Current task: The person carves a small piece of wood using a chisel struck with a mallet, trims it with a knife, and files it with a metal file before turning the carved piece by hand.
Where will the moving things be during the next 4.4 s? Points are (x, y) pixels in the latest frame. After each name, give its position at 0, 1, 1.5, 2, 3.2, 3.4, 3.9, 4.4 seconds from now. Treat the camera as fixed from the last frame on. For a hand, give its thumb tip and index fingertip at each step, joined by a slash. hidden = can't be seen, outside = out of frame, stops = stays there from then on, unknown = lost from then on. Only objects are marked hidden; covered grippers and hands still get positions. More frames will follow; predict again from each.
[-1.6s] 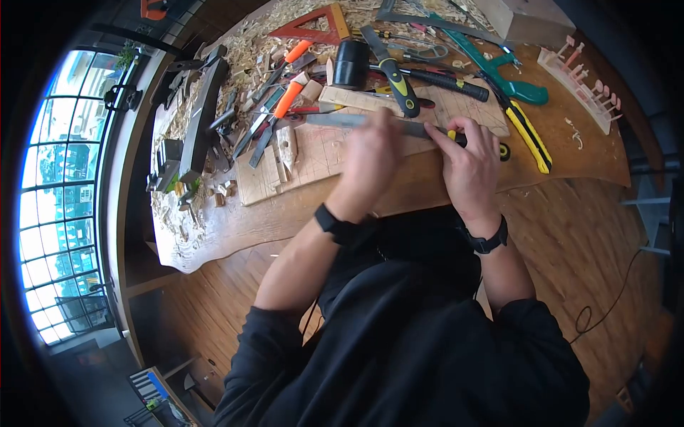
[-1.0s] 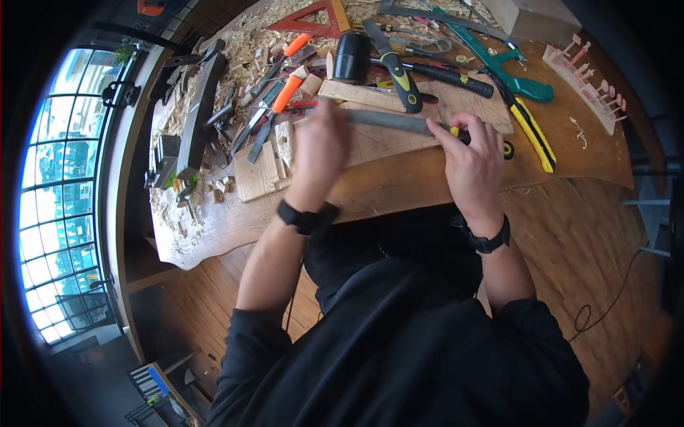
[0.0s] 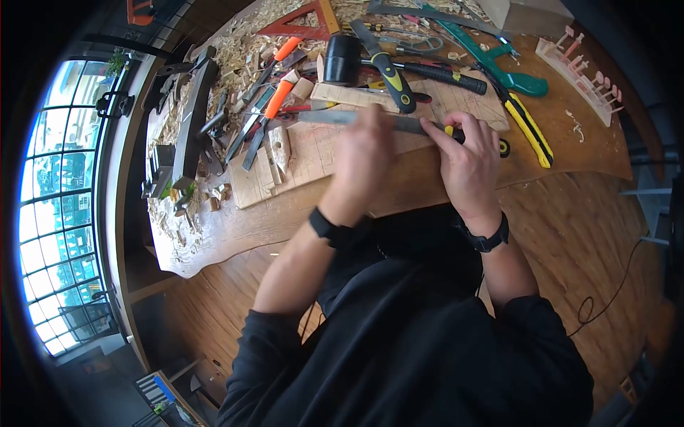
left hand: (373, 120)/(368, 120) (334, 113)/(329, 113) (356, 115)/(351, 117) (389, 120)/(383, 120) (375, 118)/(370, 120) (369, 115)/(364, 113) (403, 126)/(399, 124) (291, 140)/(316, 132)

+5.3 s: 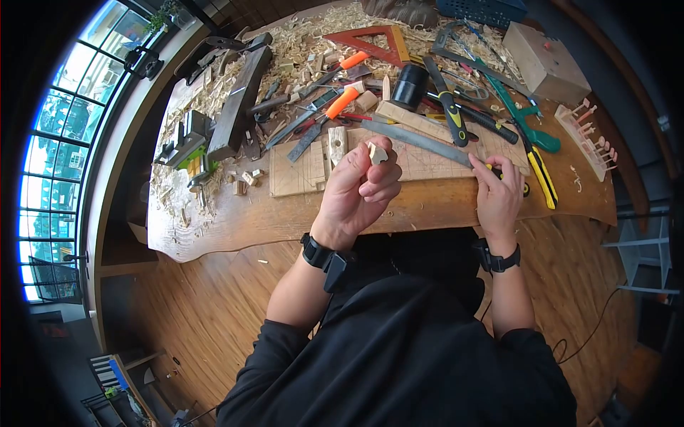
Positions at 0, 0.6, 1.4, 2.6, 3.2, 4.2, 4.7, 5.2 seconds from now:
small heart-shaped wooden piece: (377, 154) (382, 172) (379, 148) (368, 164) (407, 149) (425, 140) stops
left hand: (355, 142)/(384, 143) (369, 142)/(374, 156) (368, 152)/(384, 138) (346, 158)/(379, 155) (413, 152)/(410, 147) (433, 154)/(427, 131) (433, 150)/(427, 131) (432, 145)/(426, 134)

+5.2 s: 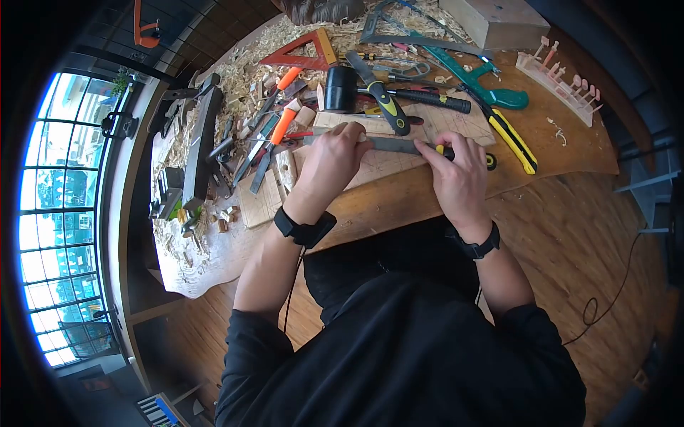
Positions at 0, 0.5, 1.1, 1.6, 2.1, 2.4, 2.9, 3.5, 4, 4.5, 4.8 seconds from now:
small heart-shaped wooden piece: (362, 138) hidden hidden hidden hidden hidden hidden hidden hidden hidden (366, 162)
left hand: (369, 144)/(360, 135) (364, 143)/(360, 139) (354, 141)/(351, 135) (369, 147)/(367, 141) (376, 145)/(376, 139) (364, 141)/(366, 138) (376, 143)/(379, 141) (348, 138)/(349, 133) (363, 137)/(362, 134) (402, 149)/(402, 141) (357, 159)/(375, 154)

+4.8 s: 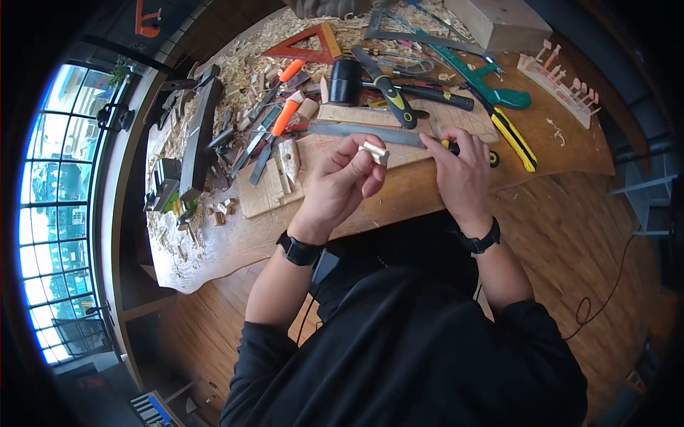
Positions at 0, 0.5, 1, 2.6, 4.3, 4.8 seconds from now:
small heart-shaped wooden piece: (374, 153) (316, 164) (307, 166) (337, 170) (322, 153) (324, 153)
left hand: (366, 150)/(384, 145) (299, 161)/(324, 152) (277, 157)/(308, 147) (348, 180)/(333, 161) (326, 167)/(322, 142) (330, 169)/(329, 147)

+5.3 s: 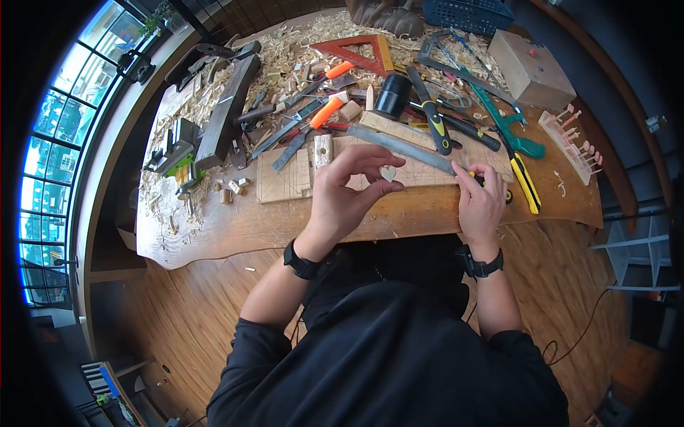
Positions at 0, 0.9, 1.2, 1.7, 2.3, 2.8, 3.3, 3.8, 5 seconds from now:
small heart-shaped wooden piece: (388, 173) (361, 168) (362, 166) (375, 153) (411, 152) (414, 158) (392, 213) (388, 223) hidden
left hand: (391, 185)/(383, 157) (365, 176)/(367, 160) (367, 176)/(366, 159) (375, 166)/(379, 147) (407, 159)/(417, 147) (413, 166)/(422, 155) (386, 215)/(402, 209) (381, 226)/(393, 221) (409, 151)/(411, 149)

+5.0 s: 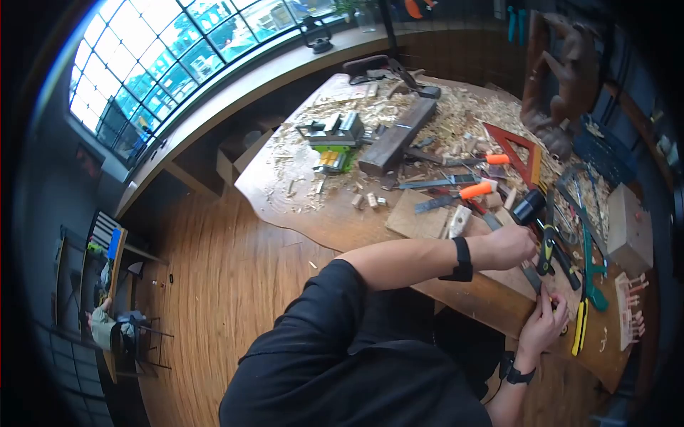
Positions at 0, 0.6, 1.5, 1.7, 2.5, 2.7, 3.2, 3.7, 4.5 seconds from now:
small heart-shaped wooden piece: hidden (526, 266) (515, 252) (517, 255) (525, 264) (527, 266) (528, 265) (512, 247) hidden
left hand: (519, 258)/(521, 258) (522, 267)/(527, 264) (511, 255)/(511, 253) (523, 266)/(526, 264) (517, 270)/(524, 268) (521, 267)/(525, 265) (518, 259)/(524, 260) (508, 250)/(515, 247) (512, 248)/(517, 245)

